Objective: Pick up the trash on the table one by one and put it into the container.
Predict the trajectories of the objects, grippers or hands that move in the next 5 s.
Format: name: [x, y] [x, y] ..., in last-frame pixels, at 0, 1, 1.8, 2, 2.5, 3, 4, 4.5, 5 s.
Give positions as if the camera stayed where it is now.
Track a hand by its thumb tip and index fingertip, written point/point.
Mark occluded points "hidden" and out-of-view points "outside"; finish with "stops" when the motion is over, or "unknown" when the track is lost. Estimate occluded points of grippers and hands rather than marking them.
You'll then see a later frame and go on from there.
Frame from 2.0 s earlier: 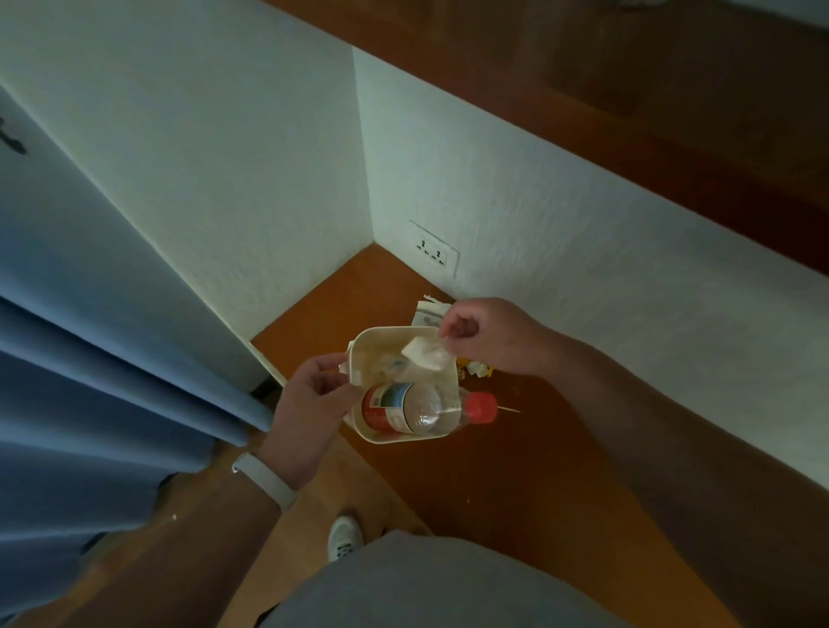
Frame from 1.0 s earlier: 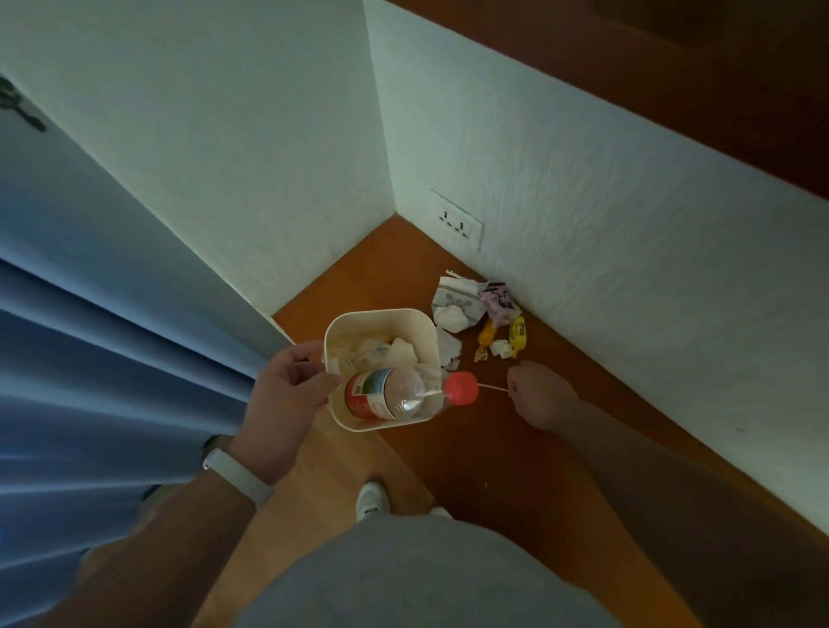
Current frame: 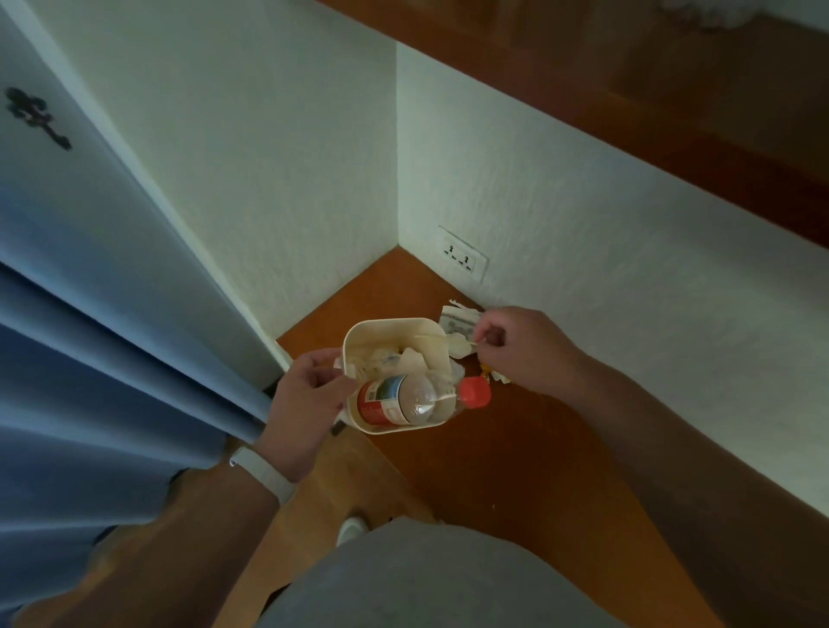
cream plastic container: [398, 374] [358, 379] [371, 377] [374, 378] [375, 373] [381, 375] [387, 377] [394, 369] [401, 367]
crumpled white tissue: [457, 370] [443, 369] [430, 319] [399, 330] [366, 358] [371, 361] hidden hidden hidden
small white paper scrap: [500, 377] hidden hidden hidden hidden [498, 374] [444, 344] hidden hidden
yellow wrapper: [516, 359] [516, 359] [516, 359] [516, 359] [516, 359] [516, 359] [516, 359] [516, 359] [521, 382]
left hand: [359, 375]/[351, 354] [316, 396]/[309, 374] [330, 383]/[325, 362] [332, 380]/[326, 359] [335, 381]/[328, 359] [341, 384]/[333, 360] [347, 379]/[341, 356] [354, 372]/[348, 349] [361, 369]/[355, 345]
right hand: [479, 346]/[473, 344] [450, 384]/[445, 356] [437, 327]/[430, 318] [408, 335]/[401, 325] [474, 358]/[475, 345] [502, 387]/[498, 366] [449, 347]/[445, 341] [477, 354]/[475, 348] [515, 388]/[535, 378]

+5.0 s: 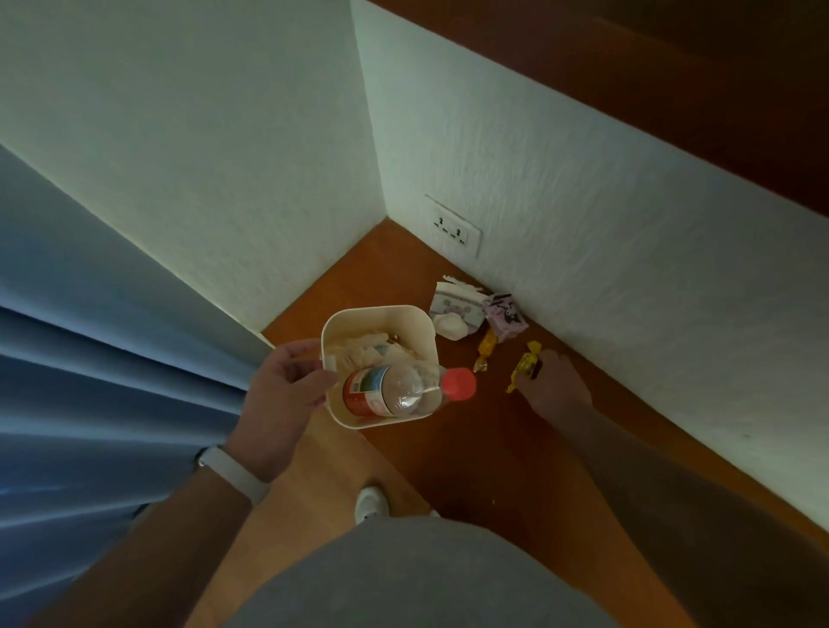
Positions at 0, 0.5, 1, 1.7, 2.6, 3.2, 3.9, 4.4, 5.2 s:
cream plastic container: [381, 366] [372, 373] [366, 392] [330, 395] [349, 391] [359, 387] [351, 380] [355, 372] [371, 391]
yellow wrapper: [525, 365] [506, 370] [436, 331] [356, 375] [374, 368] [386, 369] [377, 363] [378, 352] [393, 372]
orange wrapper: [486, 347] [486, 347] [486, 347] hidden [491, 343] [465, 342] [361, 352] [366, 342] [377, 363]
pink wrapper: [504, 317] [504, 317] [504, 317] [504, 317] [504, 317] [504, 317] [502, 311] [501, 307] [463, 310]
left hand: [334, 373]/[328, 345] [325, 379]/[319, 352] [319, 395]/[311, 368] [284, 409]/[275, 382] [297, 407]/[290, 378] [310, 394]/[308, 368] [306, 391]/[300, 365] [308, 383]/[305, 359] [323, 401]/[318, 375]
right hand: [517, 373]/[540, 360] [513, 389]/[523, 388] [459, 349]/[460, 342] [437, 353]/[443, 354] [493, 361]/[500, 365] [483, 349]/[484, 349] [401, 333]/[402, 327] [500, 335]/[511, 307] [466, 317]/[470, 324]

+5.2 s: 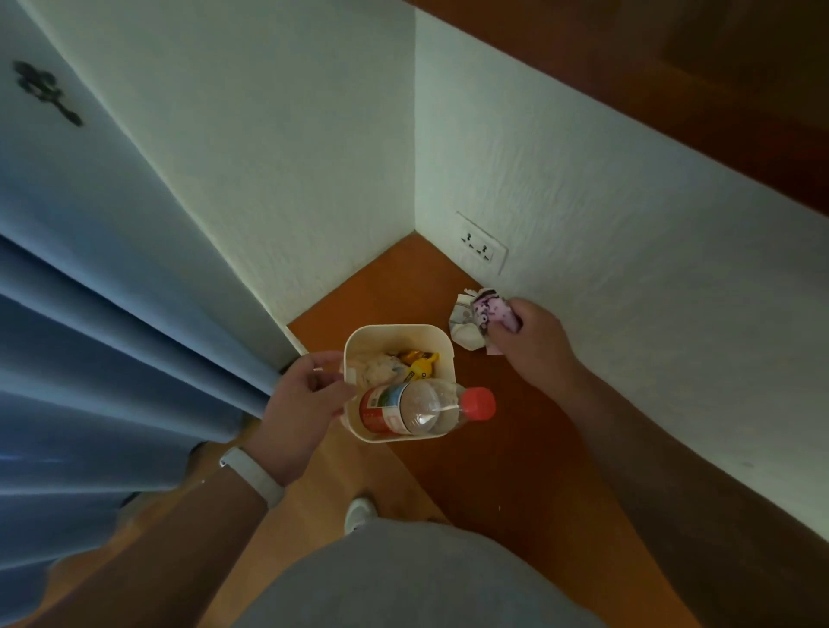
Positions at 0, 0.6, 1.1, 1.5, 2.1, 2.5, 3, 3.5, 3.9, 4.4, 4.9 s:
cream plastic container: [400, 382] [392, 384] [351, 377] [328, 381] [335, 367] [352, 355] [347, 345] [379, 329] [393, 322] [377, 317] [359, 317]
yellow wrapper: [422, 366] [410, 375] [374, 358] [349, 359] [356, 350] [374, 341] [368, 334] [403, 318] [416, 312] [399, 307] [381, 305]
orange wrapper: [409, 356] [383, 353] [361, 350] [337, 354] [342, 344] hidden hidden hidden hidden hidden hidden
pink wrapper: [495, 313] [381, 364] [330, 379] [307, 380] [309, 369] [321, 353] [312, 341] [356, 321] [375, 311] [355, 310] [327, 312]
crushed paper cup with green print: hidden hidden [413, 346] [399, 351] [403, 314] [336, 305] [328, 320] [367, 306] [382, 299] [363, 294] [340, 291]
crushed paper cup with gray print: [466, 321] [466, 321] [466, 321] [466, 321] [466, 321] [466, 321] [466, 321] [466, 321] [468, 302] [456, 328] [397, 245]
left hand: [356, 387]/[353, 362] [351, 388]/[343, 364] [307, 390]/[299, 368] [283, 400]/[276, 378] [290, 379]/[283, 356] [310, 353]/[307, 334] [308, 342]/[306, 323] [340, 328]/[339, 309] [351, 323]/[355, 305] [336, 317]/[338, 299] [321, 308]/[317, 290]
right hand: [492, 323]/[496, 330] [396, 352]/[401, 340] [438, 354]/[435, 334] [400, 358]/[414, 319] [417, 309]/[419, 298] [357, 302]/[348, 289] [374, 308]/[378, 299] [478, 323]/[498, 303] [473, 325]/[503, 309] [480, 332]/[493, 325] [464, 267]/[470, 253]

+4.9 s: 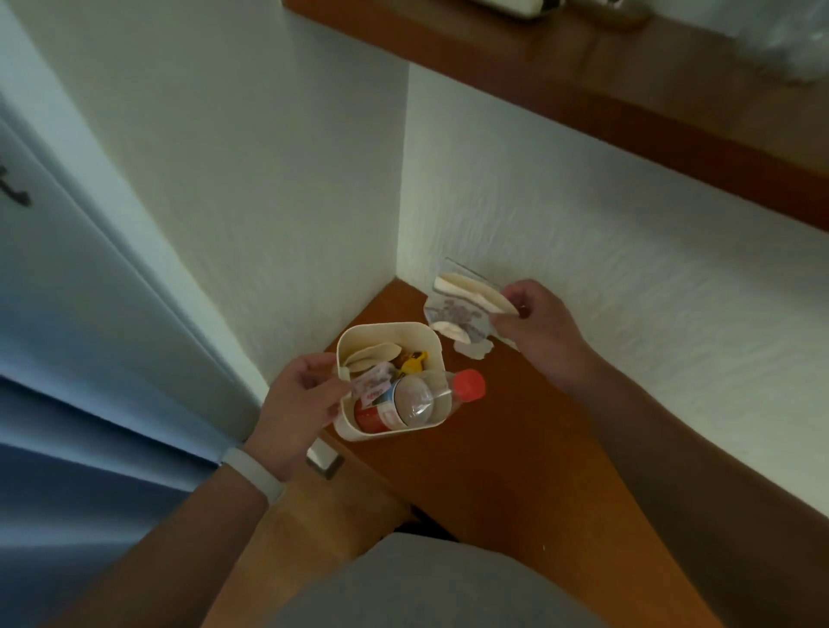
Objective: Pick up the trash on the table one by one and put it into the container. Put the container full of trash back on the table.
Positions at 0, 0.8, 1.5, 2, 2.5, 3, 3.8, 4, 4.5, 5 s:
cream plastic container: [392, 379] [406, 371] [403, 355] [398, 354] [386, 356] [363, 383] [471, 411] [536, 428] [821, 558] outside
pink wrapper: [373, 382] [387, 379] [385, 366] [381, 365] [368, 363] [355, 393] [453, 412] [513, 428] [771, 541] outside
crushed paper cup with gray print: [465, 309] [401, 350] [403, 325] [397, 327] [374, 333] [351, 372] [457, 396] [537, 413] outside outside
flat white tissue piece: [474, 347] [470, 345] [467, 343] [470, 314] [416, 297] [356, 421] [462, 445] [524, 463] [804, 594] outside
left hand: [352, 376]/[343, 357] [364, 373]/[356, 353] [359, 368]/[354, 348] [358, 361]/[352, 345] [350, 355]/[332, 335] [344, 388]/[323, 368] [434, 418]/[423, 377] [493, 433]/[482, 385] [759, 545]/[725, 484] outside
right hand: [493, 316]/[496, 302] [442, 338]/[432, 324] [476, 359]/[473, 334] [477, 322]/[476, 321] [434, 299]/[424, 296] [367, 417]/[350, 401] [483, 468]/[521, 419] [550, 487]/[591, 440] outside outside

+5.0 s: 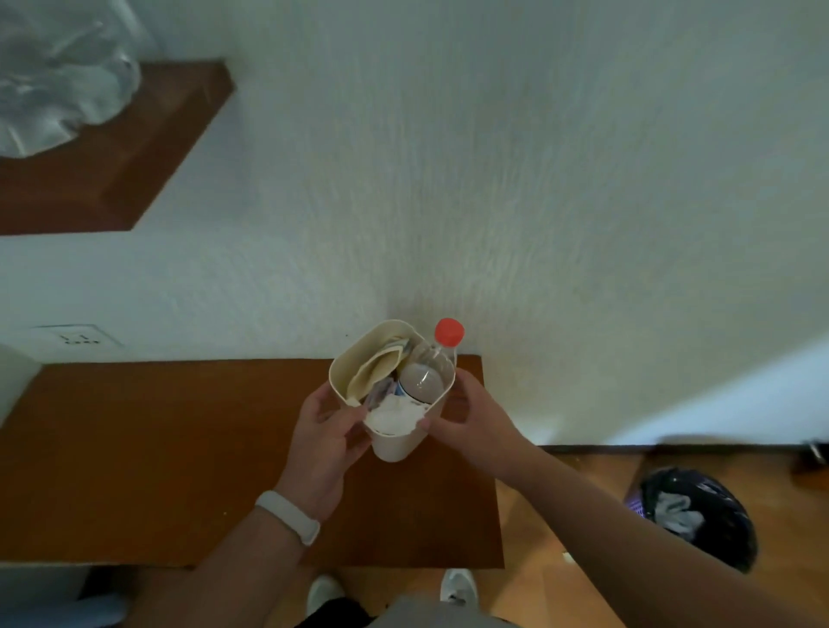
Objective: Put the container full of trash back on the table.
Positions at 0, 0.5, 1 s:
cream plastic container: [392, 385] [398, 383] [402, 353]
pink wrapper: [378, 394] [389, 398] [402, 369]
crushed paper cup with gray print: [377, 369] [383, 375] [387, 352]
flat white tissue piece: [395, 416] [407, 414] [427, 373]
left hand: [367, 407]/[346, 378] [382, 417]/[357, 395] [386, 385]/[366, 381]
right hand: [418, 420]/[430, 371] [426, 414]/[432, 360] [445, 359]/[434, 343]

